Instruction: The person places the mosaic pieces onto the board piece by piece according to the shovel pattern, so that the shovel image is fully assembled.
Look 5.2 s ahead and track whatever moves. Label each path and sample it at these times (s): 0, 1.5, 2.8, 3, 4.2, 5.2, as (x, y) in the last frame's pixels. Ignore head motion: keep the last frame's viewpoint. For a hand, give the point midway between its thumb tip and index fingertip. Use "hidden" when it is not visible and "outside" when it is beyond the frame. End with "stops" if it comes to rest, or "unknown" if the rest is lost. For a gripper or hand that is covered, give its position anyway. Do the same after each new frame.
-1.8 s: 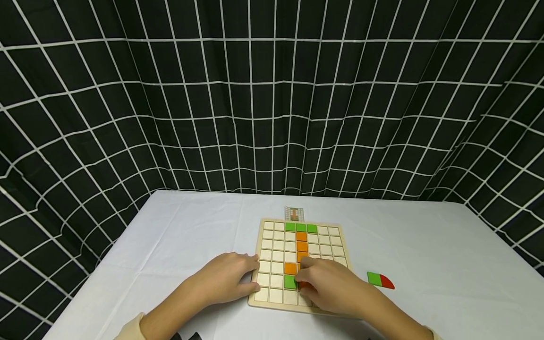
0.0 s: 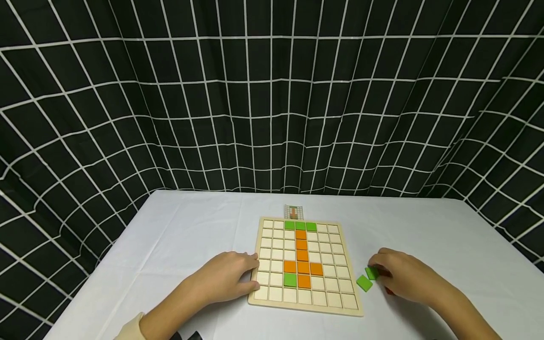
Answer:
green square tile: (371, 273) (365, 273) (349, 277) (346, 277) (327, 280) (317, 282)
right hand: (379, 277) (372, 277) (357, 281) (354, 282) (336, 284) (327, 288)

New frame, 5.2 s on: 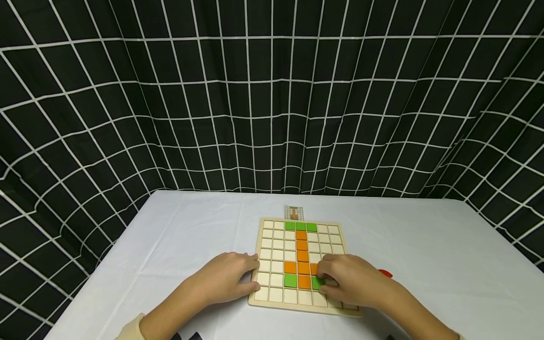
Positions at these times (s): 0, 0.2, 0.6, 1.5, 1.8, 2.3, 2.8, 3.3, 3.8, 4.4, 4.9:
red quarter-circle tile: (386, 274) (386, 274) (377, 270) (358, 261) (356, 260) (359, 270) (358, 272) (358, 272) (345, 278) (337, 285) (333, 290)
right hand: (327, 289) (325, 289) (337, 288) (373, 273) (365, 266) (365, 276) (369, 278) (369, 278) (358, 283) (352, 290) (347, 294)

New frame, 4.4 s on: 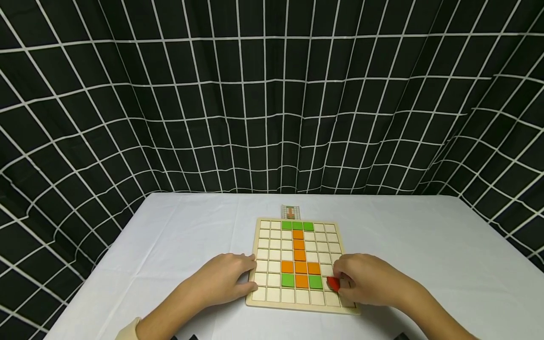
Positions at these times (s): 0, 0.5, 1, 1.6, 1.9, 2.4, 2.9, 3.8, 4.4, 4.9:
red quarter-circle tile: (333, 283) (330, 288) (327, 290) (318, 296) (312, 299) (303, 300) (294, 299) (288, 294) stops
right hand: (349, 288) (343, 292) (340, 295) (332, 302) (326, 303) (316, 305) (308, 304) (298, 299) (325, 308) (377, 296)

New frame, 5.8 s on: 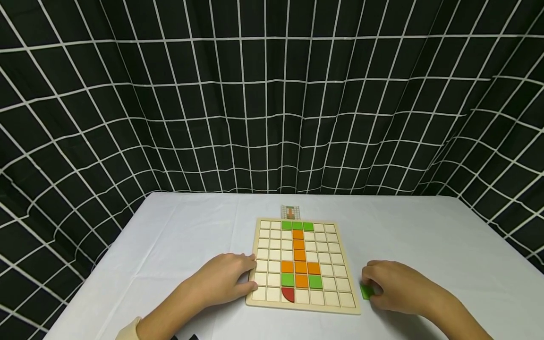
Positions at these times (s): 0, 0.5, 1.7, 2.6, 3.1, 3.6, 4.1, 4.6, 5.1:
green square tile: (366, 291) (364, 291) (349, 294) (321, 294) (306, 297) stops
right hand: (376, 298) (375, 297) (360, 299) (335, 297) (318, 301) (315, 299) (318, 320) (362, 309) (400, 282)

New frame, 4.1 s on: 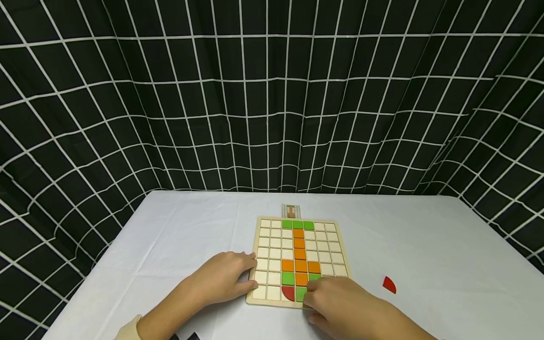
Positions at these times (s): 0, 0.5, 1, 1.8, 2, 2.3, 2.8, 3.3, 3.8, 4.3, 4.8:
red quarter-circle tile: (389, 284) (392, 283) (395, 281) (382, 275) (382, 275) (381, 277) (377, 279) (371, 281) (358, 285) (348, 288) (334, 289)
right hand: (318, 319) (362, 308) (401, 282) (386, 285) (386, 284) (385, 287) (381, 287) (375, 288) (363, 291) (350, 295) (338, 295)

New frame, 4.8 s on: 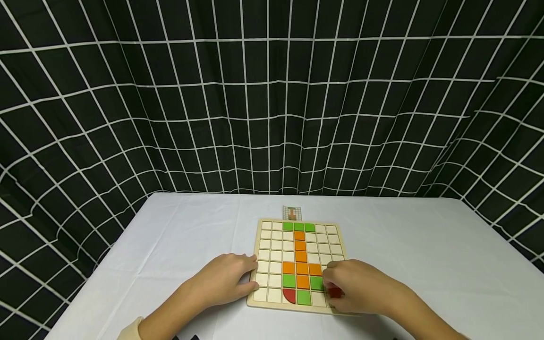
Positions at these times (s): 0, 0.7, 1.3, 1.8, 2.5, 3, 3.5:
red quarter-circle tile: (335, 292) (320, 295) stops
right hand: (339, 297) (323, 301) (320, 299) (325, 302) stops

